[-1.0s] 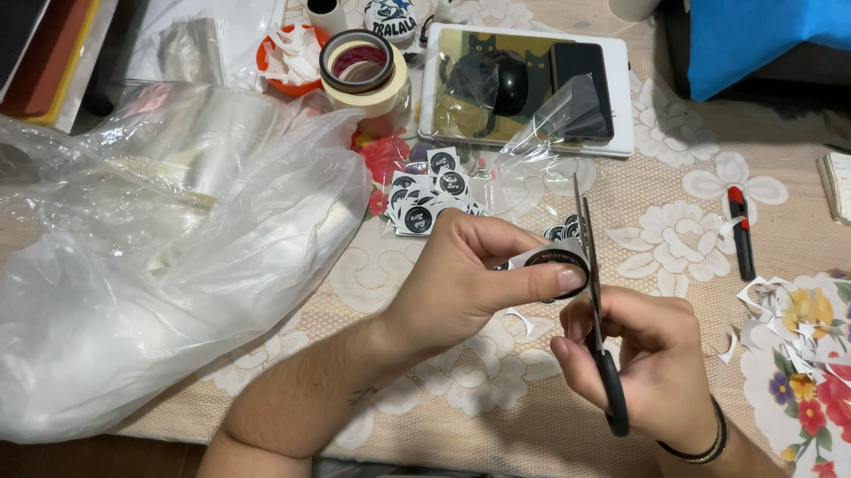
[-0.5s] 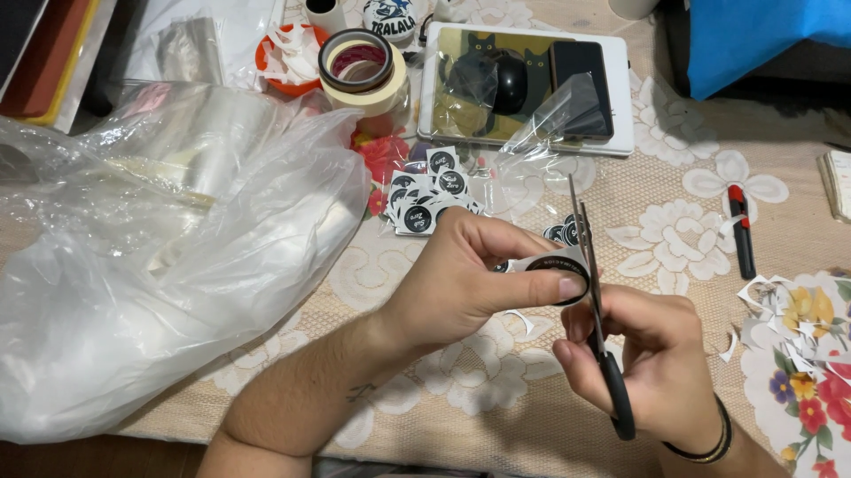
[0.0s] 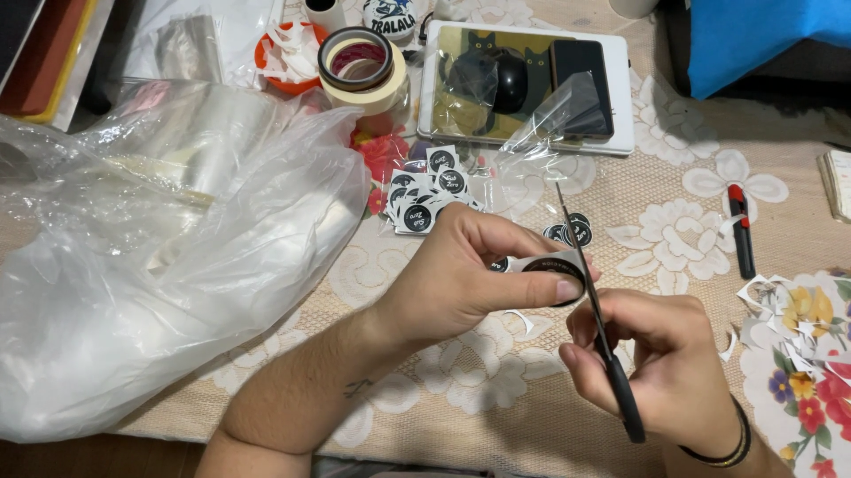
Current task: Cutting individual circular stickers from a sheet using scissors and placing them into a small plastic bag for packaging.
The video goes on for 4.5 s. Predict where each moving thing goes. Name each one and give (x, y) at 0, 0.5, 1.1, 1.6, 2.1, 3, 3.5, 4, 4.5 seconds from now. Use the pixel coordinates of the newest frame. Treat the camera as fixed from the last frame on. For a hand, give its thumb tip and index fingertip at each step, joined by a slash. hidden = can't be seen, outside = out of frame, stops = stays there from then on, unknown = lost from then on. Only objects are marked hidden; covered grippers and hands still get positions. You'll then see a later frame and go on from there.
black-handled scissors: (600, 325) (590, 306) (581, 309) (587, 308) (592, 309) (591, 316) (594, 323) (595, 328) (602, 311)
round black sticker on white backing: (552, 279) (560, 263) (556, 265) (563, 271) (562, 271) (559, 278) (554, 281) (548, 285) (565, 267)
left hand: (574, 292)/(583, 271) (580, 272)/(584, 262) (569, 265)/(576, 256) (574, 275)/(578, 259) (571, 273)/(576, 263) (571, 287)/(574, 271) (569, 290)/(574, 274) (566, 297)/(573, 276) (585, 291)/(583, 279)
right hand: (560, 348)/(584, 353) (544, 323)/(566, 331) (533, 323)/(557, 329) (541, 323)/(556, 317) (544, 325)/(564, 324) (547, 334)/(573, 343) (554, 342)/(579, 350) (558, 352)/(581, 360) (556, 336)/(578, 344)

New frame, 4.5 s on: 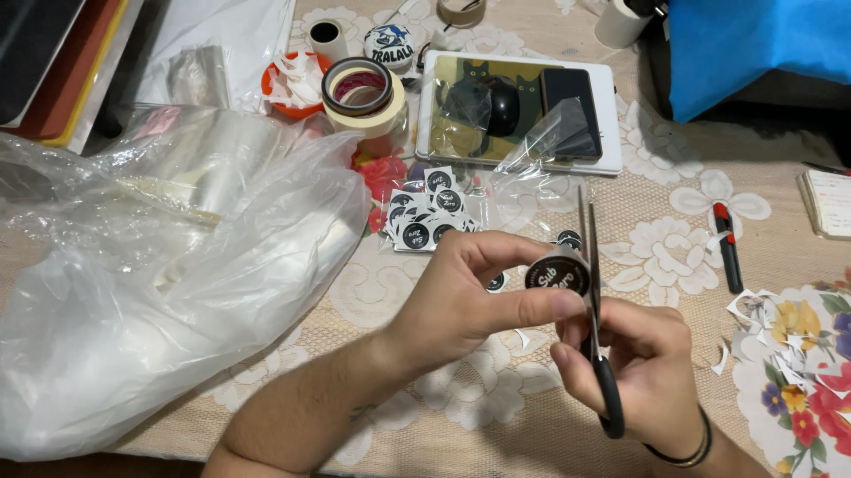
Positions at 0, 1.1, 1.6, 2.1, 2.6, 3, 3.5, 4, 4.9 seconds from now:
left hand: (576, 301)/(574, 290) (565, 287)/(567, 278) (562, 296)/(563, 279) (568, 298)/(572, 275) (566, 287)/(570, 270) (567, 290)/(570, 273) (563, 291)/(564, 275) (561, 296)/(564, 277) (563, 286)/(567, 274)
right hand: (551, 347)/(573, 354) (542, 338)/(567, 346) (546, 349)/(567, 357) (552, 348)/(575, 358) (540, 333)/(561, 340) (541, 334)/(561, 340) (544, 344)/(562, 343) (548, 349)/(568, 357) (543, 333)/(560, 334)

